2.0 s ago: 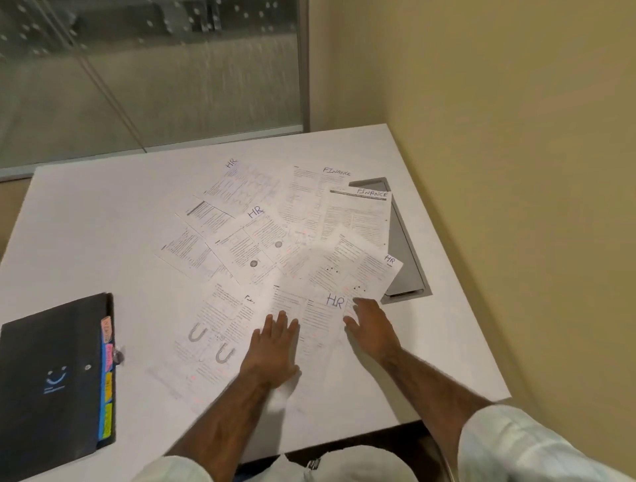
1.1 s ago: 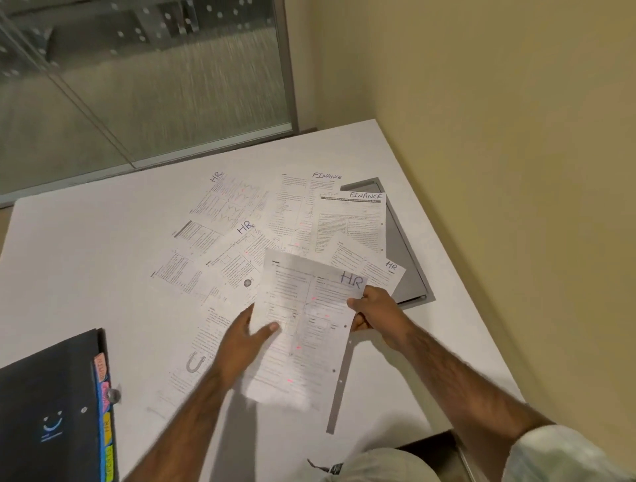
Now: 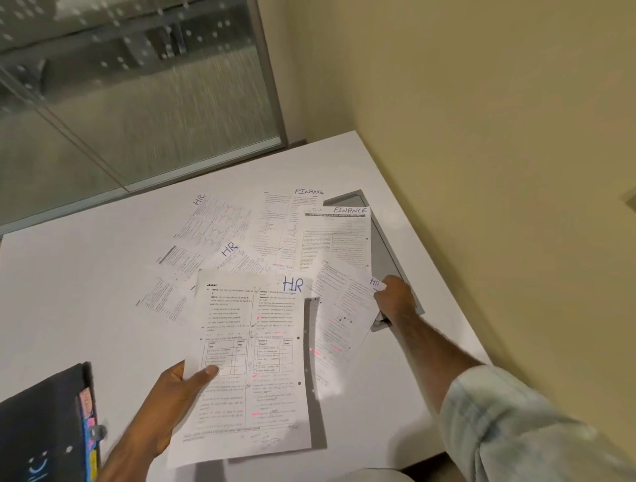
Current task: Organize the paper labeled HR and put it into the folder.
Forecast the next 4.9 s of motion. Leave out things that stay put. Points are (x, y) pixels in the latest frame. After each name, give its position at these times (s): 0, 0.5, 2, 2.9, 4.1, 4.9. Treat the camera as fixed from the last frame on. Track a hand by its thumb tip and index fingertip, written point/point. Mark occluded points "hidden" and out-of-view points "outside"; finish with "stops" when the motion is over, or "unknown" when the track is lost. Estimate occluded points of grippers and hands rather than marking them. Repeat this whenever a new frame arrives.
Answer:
HR sheet with tables: (248, 362) (265, 353) hidden hidden hidden hidden
HR sheet with black dot diagrams: (338, 318) (389, 254) (281, 342) (285, 371) (329, 339) (342, 296)
HR sheet with two circle diagrams: (238, 262) (238, 262) (238, 262) (238, 262) (234, 297) (210, 321)
left hand: (217, 367)/(224, 360) (235, 355)/(243, 342) (239, 373)/(244, 360) (241, 392)/(247, 389) (235, 303)/(198, 316) (159, 317)/(169, 312)
right hand: (384, 293)/(383, 292) (463, 179)/(461, 175) (313, 339)/(309, 323) (315, 372)/(313, 373) (365, 352)/(357, 345) (375, 307)/(365, 301)

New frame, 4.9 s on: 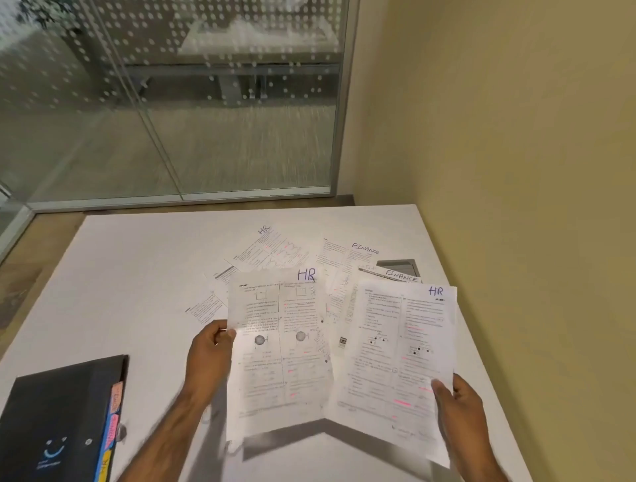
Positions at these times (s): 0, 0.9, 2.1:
HR sheet with black dot diagrams: (397, 363) (369, 369) hidden
HR sheet with two circle diagrams: (278, 353) (296, 411) (355, 455)
left hand: (229, 335)/(240, 333) (240, 380)/(249, 387) (312, 445)/(323, 435)
right hand: (432, 384)/(423, 374) (370, 399)/(360, 386) (388, 437)/(382, 428)

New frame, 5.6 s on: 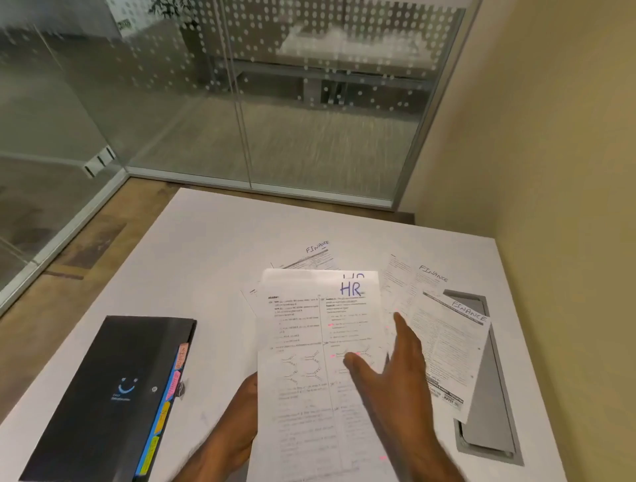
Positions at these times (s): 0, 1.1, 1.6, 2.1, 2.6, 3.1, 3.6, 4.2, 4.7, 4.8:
HR sheet with branching line diagrams: (320, 378) outside (406, 455) (377, 434) (244, 393) (163, 378) (137, 357) (148, 356) (80, 345) (85, 347)
HR sheet with two text columns: (251, 299) (251, 299) (251, 299) (251, 299) (262, 305) (273, 311) (250, 318) stops
left hand: (311, 385)/(315, 393) (387, 473)/(408, 469) (381, 452)/(385, 432) (346, 426)/(343, 439) (223, 399)/(213, 389) (139, 386)/(127, 388) (115, 364)/(103, 360) (119, 364)/(107, 364) (53, 350)/(45, 371) (59, 353)/(50, 362)
right hand: (355, 358)/(393, 326) outside/(456, 478) (450, 468)/(447, 451) (454, 420)/(433, 420) (368, 396)/(380, 363) (252, 352)/(274, 325) (236, 313)/(258, 294) (252, 291)/(263, 259) (253, 292)/(253, 257) (254, 295)/(253, 256)

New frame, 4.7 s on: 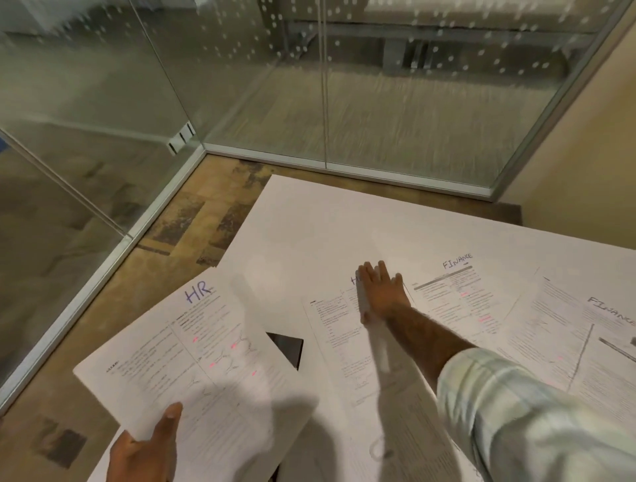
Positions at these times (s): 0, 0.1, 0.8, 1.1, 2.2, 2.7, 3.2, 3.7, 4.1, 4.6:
HR sheet with branching line diagrams: (204, 383) (209, 386) (226, 378) (284, 391) hidden hidden hidden hidden hidden hidden
HR sheet with two text columns: (360, 343) (355, 340) (377, 313) (486, 296) outside outside outside outside outside outside
left hand: (182, 396)/(171, 412) (187, 400)/(175, 401) (197, 393)/(189, 377) (254, 397)/(254, 383) outside outside outside outside outside outside
right hand: (368, 312)/(367, 268) (369, 315)/(366, 266) (406, 273)/(403, 271) (570, 250)/(561, 250) outside outside outside outside outside outside

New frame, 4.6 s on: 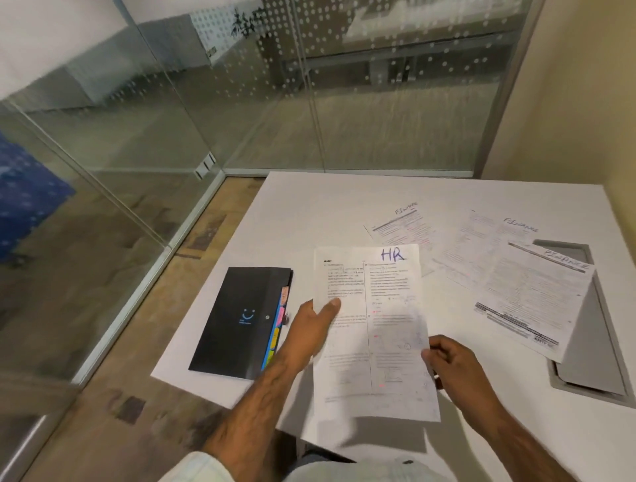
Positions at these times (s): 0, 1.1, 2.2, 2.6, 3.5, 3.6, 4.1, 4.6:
HR sheet with two text columns: (370, 333) (311, 348) (319, 355) (315, 348) (268, 294) (261, 297) (253, 297) (244, 294)
black folder with smiley and colored tabs: (245, 319) (240, 320) (243, 321) (246, 320) (231, 310) (228, 307) stops
left hand: (337, 298)/(336, 297) (274, 329)/(263, 306) (277, 322)/(275, 296) (271, 321)/(270, 317) (244, 295)/(234, 297) (242, 292)/(234, 296) (238, 285)/(229, 289) (234, 283)/(226, 285)
right hand: (426, 354)/(417, 357) (344, 375)/(334, 372) (352, 386)/(342, 382) (349, 378)/(340, 374) (297, 309)/(289, 311) (289, 310)/(283, 314) (280, 305)/(274, 311) (253, 295)/(254, 299)

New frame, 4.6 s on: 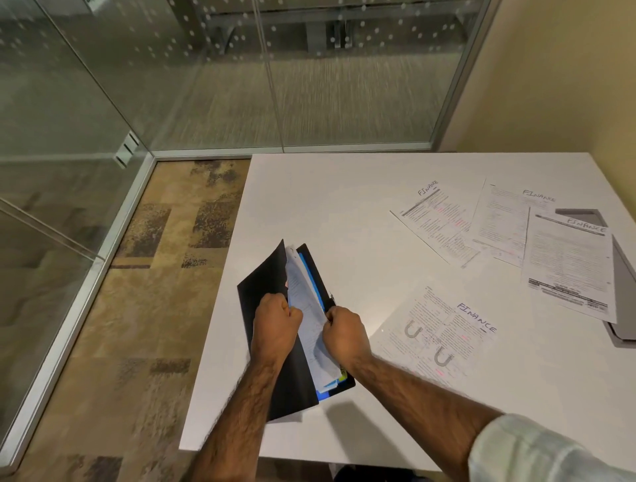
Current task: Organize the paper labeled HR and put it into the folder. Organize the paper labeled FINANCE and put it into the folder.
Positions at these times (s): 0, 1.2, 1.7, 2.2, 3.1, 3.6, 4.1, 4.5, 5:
black folder with smiley and colored tabs: (283, 333) (298, 340) (293, 341) (294, 334) stops
FINANCE sheet with horseshoe diagrams: (429, 343) (429, 343) (429, 343) (439, 352) (499, 333) (504, 329) (555, 301) (549, 291) (535, 303)
FINANCE sheet with black bands: (569, 262) (569, 262) (569, 262) (569, 262) (569, 262) (569, 262) (569, 262) (567, 264) (550, 345)
left hand: (297, 309)/(288, 314) (330, 312)/(324, 311) (382, 337)/(366, 315) (433, 376)/(428, 340) (482, 379)/(462, 319) (486, 375)/(462, 317) (531, 304)/(511, 304) (520, 293)/(510, 286) (507, 301)/(499, 295)
right hand: (323, 320)/(327, 325) (385, 338)/(381, 333) (468, 383)/(465, 380) (494, 387)/(497, 374) (506, 325)/(514, 285) (521, 322)/(519, 311) (571, 304)/(558, 294) (573, 291)/(558, 285) (560, 352)/(561, 348)

